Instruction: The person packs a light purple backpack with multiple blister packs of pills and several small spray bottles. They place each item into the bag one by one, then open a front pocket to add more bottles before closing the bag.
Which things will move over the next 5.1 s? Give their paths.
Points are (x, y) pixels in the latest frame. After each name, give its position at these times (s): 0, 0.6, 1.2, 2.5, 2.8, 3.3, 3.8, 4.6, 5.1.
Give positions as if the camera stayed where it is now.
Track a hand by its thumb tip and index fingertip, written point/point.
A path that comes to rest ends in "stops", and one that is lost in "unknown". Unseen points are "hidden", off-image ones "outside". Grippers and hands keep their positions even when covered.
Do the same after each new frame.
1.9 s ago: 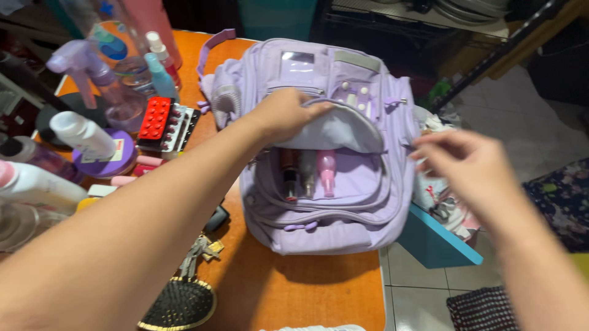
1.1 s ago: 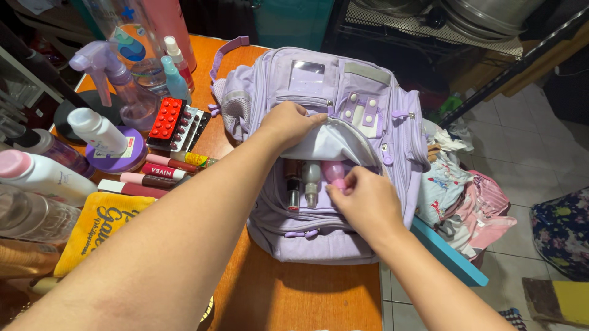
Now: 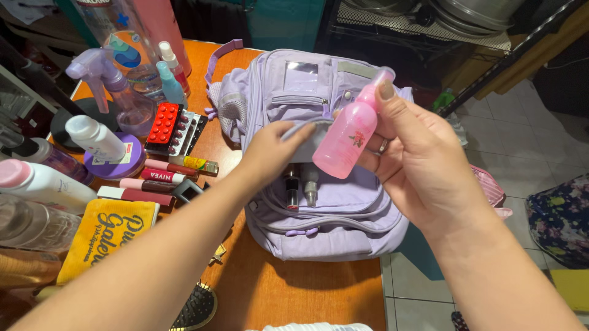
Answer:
light purple backpack: (324, 156) (324, 156) (321, 155) (309, 159) (306, 157) (311, 154) (308, 149) (316, 152) (327, 156)
small pink spray bottle: (352, 129) (363, 127) (357, 110) (234, 106) (212, 83) (188, 70) (185, 88) stops
left hand: (308, 132)/(302, 139) (308, 167)/(295, 154) (309, 169)/(293, 154) (301, 178)/(290, 159) (304, 179)/(289, 154) (303, 186)/(291, 157) (302, 183)/(288, 145) (300, 177)/(295, 154) (310, 121)/(290, 138)
right hand: (393, 92)/(360, 104) (394, 83)/(351, 85) (376, 50)/(319, 44) (260, 51)/(245, 61) (245, 42)/(238, 42) (196, 58)/(198, 48) (190, 80)/(190, 71) (332, 105)/(326, 103) (396, 182)/(391, 172)

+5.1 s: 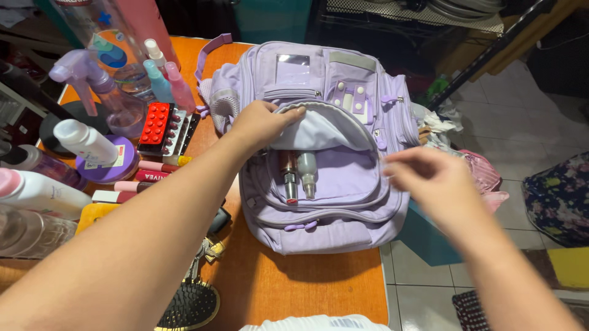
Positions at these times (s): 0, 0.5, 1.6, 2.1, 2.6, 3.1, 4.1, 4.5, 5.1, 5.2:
light purple backpack: (322, 149) (320, 147) (317, 147) (317, 148) (317, 148) (316, 149) (314, 147) (314, 147) stops
small grey spray bottle: (307, 171) (303, 165) (335, 117) (335, 114) (351, 110) (357, 113) (316, 110) (263, 79) (185, 40) (180, 47)
left hand: (303, 114)/(284, 132) (298, 115)/(279, 127) (285, 152)/(291, 135) (287, 174)/(290, 148) (286, 175)/(290, 149) (286, 177)/(292, 149) (282, 182)/(289, 151) (286, 180)/(291, 147) stops
right hand: (392, 170)/(387, 161) (296, 181)/(318, 181) (364, 84)/(354, 104) (368, 77)/(356, 96) (377, 75)/(351, 80) (367, 77)/(332, 69) (341, 69)/(316, 72) (281, 43)/(269, 45) (192, 17)/(194, 16) (185, 27)/(189, 28)

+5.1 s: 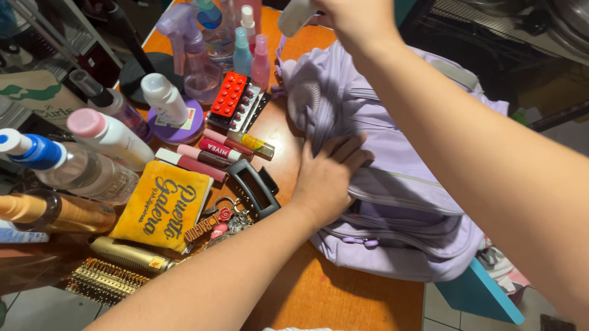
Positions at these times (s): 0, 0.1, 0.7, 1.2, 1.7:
light purple backpack: (391, 164) (390, 163) (394, 163) (396, 164) (413, 162)
small grey spray bottle: (297, 15) (284, 20) (279, 45) stops
left hand: (358, 186)/(369, 157) (356, 187)/(368, 156) (358, 192)/(372, 156) (361, 188)/(372, 158) (376, 188)/(385, 163)
right hand: outside outside/(298, 1) (278, 41)/(281, 28) (319, 41)/(318, 18) (545, 177)/(532, 166)

